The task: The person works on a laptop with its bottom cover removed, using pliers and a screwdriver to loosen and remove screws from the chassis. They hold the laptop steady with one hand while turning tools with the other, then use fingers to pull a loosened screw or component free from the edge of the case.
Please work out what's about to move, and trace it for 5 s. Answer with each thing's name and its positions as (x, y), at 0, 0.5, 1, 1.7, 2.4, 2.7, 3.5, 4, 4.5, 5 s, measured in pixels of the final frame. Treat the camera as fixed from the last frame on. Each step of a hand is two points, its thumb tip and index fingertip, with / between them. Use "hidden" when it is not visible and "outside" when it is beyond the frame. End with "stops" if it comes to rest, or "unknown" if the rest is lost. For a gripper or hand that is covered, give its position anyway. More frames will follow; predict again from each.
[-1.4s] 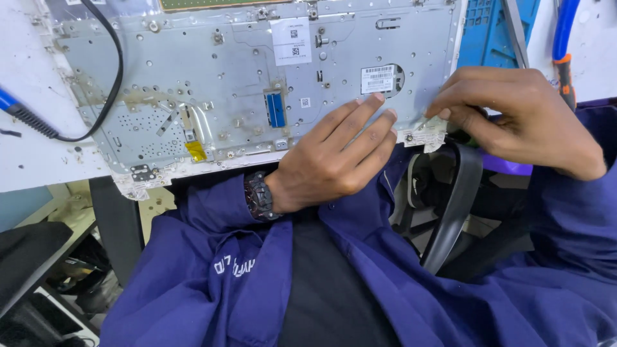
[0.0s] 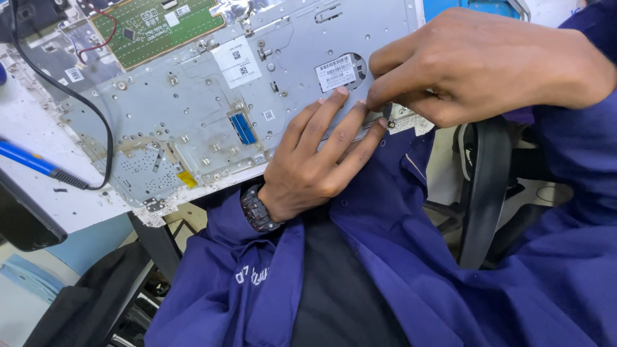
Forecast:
left hand: (370, 129)/(380, 121) (371, 129)/(377, 124) (364, 128)/(373, 118) (360, 128)/(373, 118) (355, 133)/(374, 118) (362, 127)/(375, 118) (359, 130)/(373, 119) stops
right hand: (406, 94)/(377, 109) (407, 90)/(384, 108) (411, 86)/(379, 107) (416, 87)/(382, 107) (429, 87)/(384, 110) (437, 87)/(385, 109) (427, 90)/(382, 109) (425, 91)/(380, 114) (435, 88)/(382, 114) (429, 87)/(385, 114)

